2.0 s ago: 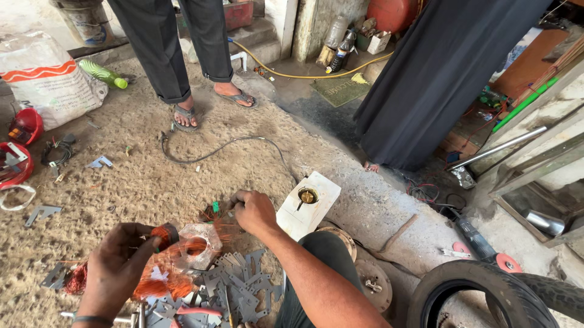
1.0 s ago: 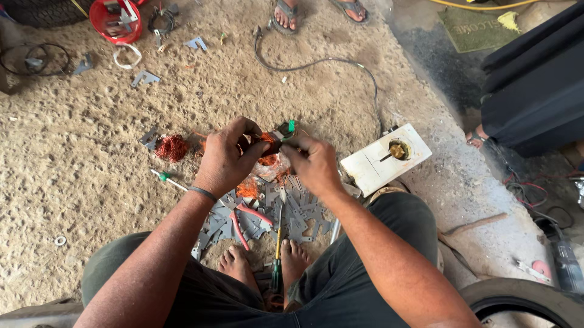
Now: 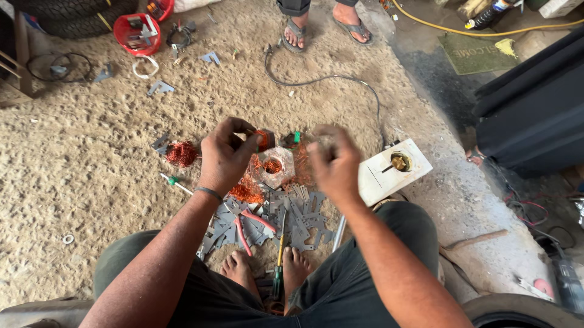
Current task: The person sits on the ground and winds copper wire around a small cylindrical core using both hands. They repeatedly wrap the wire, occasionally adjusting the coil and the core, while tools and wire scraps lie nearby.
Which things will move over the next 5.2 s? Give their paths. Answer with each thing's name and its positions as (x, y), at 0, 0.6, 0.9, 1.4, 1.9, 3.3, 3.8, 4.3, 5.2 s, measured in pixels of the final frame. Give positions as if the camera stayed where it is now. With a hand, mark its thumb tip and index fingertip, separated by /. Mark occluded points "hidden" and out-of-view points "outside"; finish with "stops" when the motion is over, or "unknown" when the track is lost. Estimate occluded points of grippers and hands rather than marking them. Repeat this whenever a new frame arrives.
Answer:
small bobbin wound with copper wire: (263, 140) (276, 156) (251, 125) (276, 143) (275, 158) (270, 143) (261, 138) (269, 151) (270, 138)
left hand: (256, 136)/(250, 130) (269, 152)/(265, 145) (250, 125)/(242, 120) (272, 144)/(265, 135) (280, 166)/(270, 149) (269, 151)/(266, 136) (265, 146)/(256, 131) (274, 160)/(268, 145) (257, 132)/(256, 133)
right hand: (314, 145)/(316, 129) (310, 142)/(308, 140) (331, 147)/(321, 145) (283, 160)/(294, 127) (305, 147)/(300, 148) (315, 149)/(309, 147) (347, 134)/(346, 118) (296, 154)/(293, 150) (319, 155)/(311, 153)

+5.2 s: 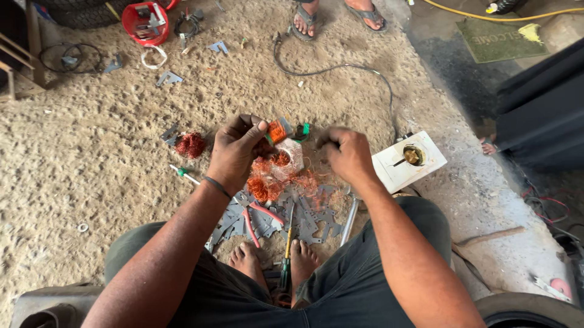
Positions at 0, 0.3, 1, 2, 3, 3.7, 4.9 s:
small bobbin wound with copper wire: (276, 131) (270, 127) (288, 136) (267, 122) (290, 141) (294, 146) (277, 126)
left hand: (263, 126)/(262, 127) (261, 126)/(254, 124) (292, 140)/(282, 128) (261, 118)/(257, 114) (287, 136)/(282, 127) (288, 145)/(281, 142) (270, 128)/(265, 120)
right hand: (327, 148)/(318, 145) (323, 139)/(323, 125) (310, 139)/(306, 134) (329, 149)/(317, 143) (304, 146)/(303, 131) (303, 165)/(307, 137) (353, 139)/(342, 134)

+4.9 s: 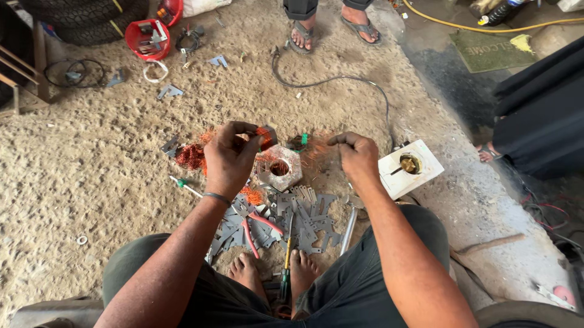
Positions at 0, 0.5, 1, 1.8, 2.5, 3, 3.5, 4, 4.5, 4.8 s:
small bobbin wound with copper wire: (265, 137) (277, 153) (283, 159) (259, 133) (274, 143) (278, 155) (278, 169) (296, 158) (312, 148) (319, 145)
left hand: (258, 139)/(253, 130) (275, 153)/(268, 144) (276, 163)/(270, 154) (252, 135)/(241, 131) (273, 146)/(259, 142) (278, 159)/(272, 147) (281, 158)/(282, 155) (279, 137)/(271, 127) (304, 145)/(300, 137) (309, 146)/(313, 134)
right hand: (341, 149)/(331, 144) (279, 167)/(290, 133) (310, 147)/(303, 147) (323, 155)/(312, 154) (284, 161)/(290, 145) (309, 137)/(310, 141) (277, 141)/(270, 131) (302, 144)/(298, 131) (311, 144)/(304, 128) (323, 158)/(318, 143)

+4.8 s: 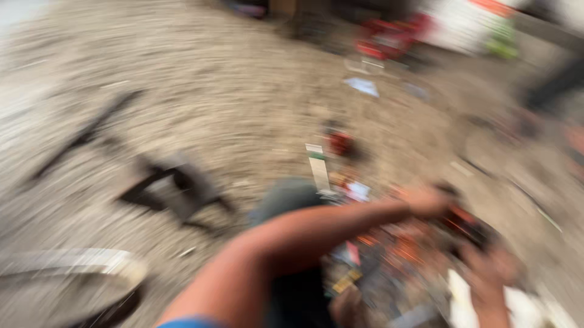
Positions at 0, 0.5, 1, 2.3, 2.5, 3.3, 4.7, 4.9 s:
small bobbin wound with copper wire: (463, 221) (435, 210) (419, 204) (419, 210) (421, 209) (418, 195) (417, 169) (424, 173)
left hand: (449, 214)/(461, 207) (435, 191)/(447, 198) (435, 181)/(423, 190) (437, 188)/(424, 198) (435, 187)/(426, 197) (431, 177)/(415, 182) (425, 148)/(416, 156) (435, 156)/(415, 157)
right hand: (460, 236)/(464, 219) (457, 228)/(453, 223) (470, 231)/(467, 228) (442, 226)/(442, 223) (431, 228)/(430, 229) (465, 234)/(464, 229) (439, 236)/(431, 226) (469, 236)/(466, 224)

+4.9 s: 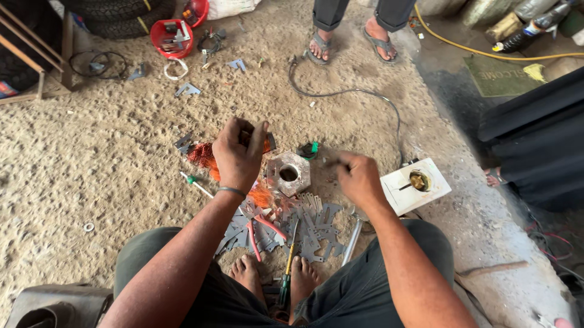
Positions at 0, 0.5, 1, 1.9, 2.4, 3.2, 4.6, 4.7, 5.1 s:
small bobbin wound with copper wire: (266, 143) (291, 165) (282, 179) (279, 154) (283, 174) (236, 162) (273, 204) (276, 207) (263, 168)
left hand: (263, 124)/(251, 134) (290, 157)/(279, 157) (281, 182)/(288, 167) (280, 169)/(271, 143) (291, 186)/(281, 157) (250, 173)/(235, 155) (271, 223)/(280, 198) (271, 223)/(281, 193) (267, 184)/(257, 159)
right hand: (336, 166)/(328, 158) (287, 185)/(309, 166) (312, 164)/(317, 157) (358, 158)/(366, 150) (298, 179)/(306, 170) (313, 200)/(303, 192) (309, 192)/(305, 194) (315, 187)/(311, 189) (357, 189)/(363, 180)

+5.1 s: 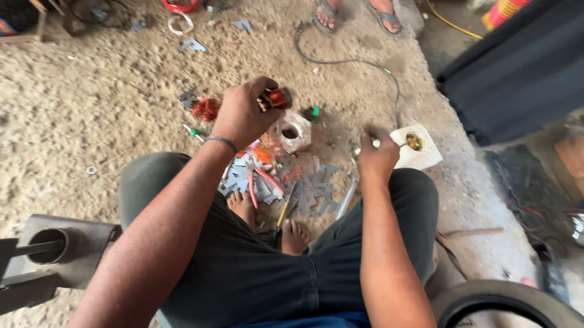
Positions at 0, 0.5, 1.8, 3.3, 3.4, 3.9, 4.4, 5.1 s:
small bobbin wound with copper wire: (276, 98) (289, 119) (294, 123) (300, 123) (300, 121) (297, 123) (298, 127) (291, 119)
left hand: (280, 114)/(272, 88) (292, 135)/(279, 112) (279, 118)/(296, 109) (304, 123)/(295, 106) (307, 119)/(298, 104) (296, 124)/(290, 111) (293, 123)/(288, 118) (292, 131)/(292, 109)
right hand: (362, 132)/(367, 125) (300, 133)/(307, 124) (331, 138)/(334, 114) (303, 138)/(316, 127) (306, 135)/(318, 124) (307, 137)/(313, 130) (291, 140)/(308, 114) (323, 131)/(321, 129)

